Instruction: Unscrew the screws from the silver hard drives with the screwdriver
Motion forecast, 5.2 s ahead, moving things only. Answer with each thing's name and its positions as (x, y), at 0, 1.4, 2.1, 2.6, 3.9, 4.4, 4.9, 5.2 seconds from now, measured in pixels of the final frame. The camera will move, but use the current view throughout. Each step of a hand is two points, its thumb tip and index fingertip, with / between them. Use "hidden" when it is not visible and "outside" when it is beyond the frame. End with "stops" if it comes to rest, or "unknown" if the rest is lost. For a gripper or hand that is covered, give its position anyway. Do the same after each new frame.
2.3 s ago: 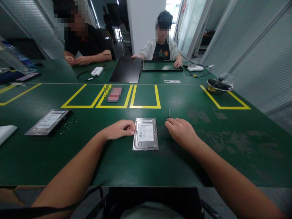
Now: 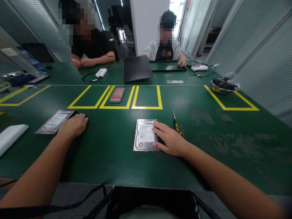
left hand: (87, 119)/(85, 118) (86, 116)/(78, 112) (72, 129)/(70, 127) unknown
right hand: (154, 145)/(152, 130) (155, 145)/(152, 130) (154, 144)/(152, 130) (154, 144)/(152, 130) (154, 145)/(152, 130) (157, 142)/(155, 128) (164, 135)/(161, 126) (164, 134)/(162, 126)

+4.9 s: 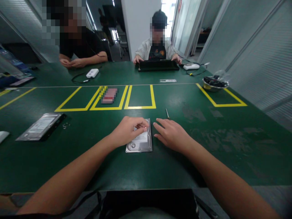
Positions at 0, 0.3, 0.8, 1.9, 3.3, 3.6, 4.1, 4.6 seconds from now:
small silver screw: (147, 128) (148, 128) (146, 131) (150, 134) (152, 132) (152, 132) (149, 131) (149, 132)
left hand: (145, 129)/(148, 129) (147, 128)/(150, 129) (145, 132)/(145, 131) (147, 137)/(147, 137) (145, 133)/(143, 134) stops
right hand: (156, 134)/(154, 125) (156, 134)/(155, 126) (154, 134)/(155, 132) (151, 136)/(151, 135) (155, 132)/(156, 134) (155, 131)/(154, 134) (150, 132)/(151, 136) (151, 132)/(151, 135)

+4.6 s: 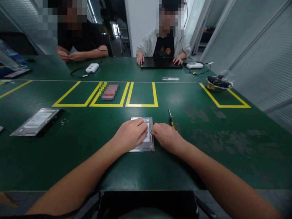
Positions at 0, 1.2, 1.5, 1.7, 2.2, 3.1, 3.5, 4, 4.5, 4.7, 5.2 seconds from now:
yellow and black screwdriver: (172, 120) (172, 120) (172, 120) (171, 116) (172, 115) (175, 118) (177, 120) (180, 118) (170, 123) (170, 122) (168, 122)
left hand: (146, 131)/(144, 131) (149, 137)/(151, 134) (149, 137)/(150, 135) (148, 136)/(150, 136) (148, 135)/(150, 135) (147, 134)/(148, 135) (148, 132)/(145, 133) (148, 134)/(144, 135) stops
right hand: (154, 131)/(154, 134) (163, 125)/(164, 125) (170, 124)/(173, 121) (170, 127)/(172, 123) (167, 123)/(168, 122) (170, 120)/(171, 111) (171, 120)/(172, 111) (176, 119)/(189, 105) (168, 125)/(182, 113) stops

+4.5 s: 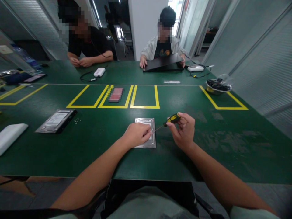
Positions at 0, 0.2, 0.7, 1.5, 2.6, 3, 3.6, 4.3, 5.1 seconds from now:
yellow and black screwdriver: (168, 122) (167, 121) (166, 122) (165, 123) (165, 123) (165, 122) (159, 123) (155, 120) (156, 120)
right hand: (167, 124)/(179, 114) (167, 125)/(178, 114) (167, 125)/(177, 114) (165, 127)/(173, 117) (166, 126)/(173, 114) (166, 126)/(173, 115) (163, 124)/(162, 119) (155, 117)/(154, 114) (157, 118)/(154, 119)

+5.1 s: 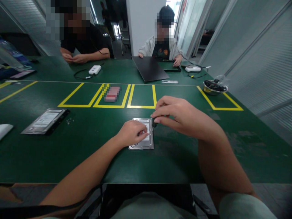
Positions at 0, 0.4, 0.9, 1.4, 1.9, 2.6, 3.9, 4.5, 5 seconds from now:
left hand: (147, 134)/(144, 133) (147, 134)/(145, 133) (147, 134)/(145, 133) (147, 134)/(145, 133) (147, 134)/(145, 134) (148, 134)/(145, 134) (148, 133)/(147, 131) (148, 132)/(149, 131) (147, 132)/(151, 130)
right hand: (156, 119)/(152, 120) (159, 113)/(154, 114) (156, 114)/(155, 116) (156, 117)/(152, 116) (160, 115)/(152, 117) (158, 116)/(156, 116) (158, 115)/(152, 117) (157, 116)/(153, 119) (157, 118)/(154, 122)

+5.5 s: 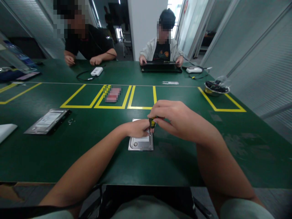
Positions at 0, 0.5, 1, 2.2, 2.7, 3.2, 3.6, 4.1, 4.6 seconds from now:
right hand: (155, 119)/(152, 124) (154, 118)/(152, 121) (154, 116)/(153, 120) (155, 115)/(154, 117) (155, 117)/(155, 116) (152, 116)/(156, 115) (152, 116)/(154, 118) stops

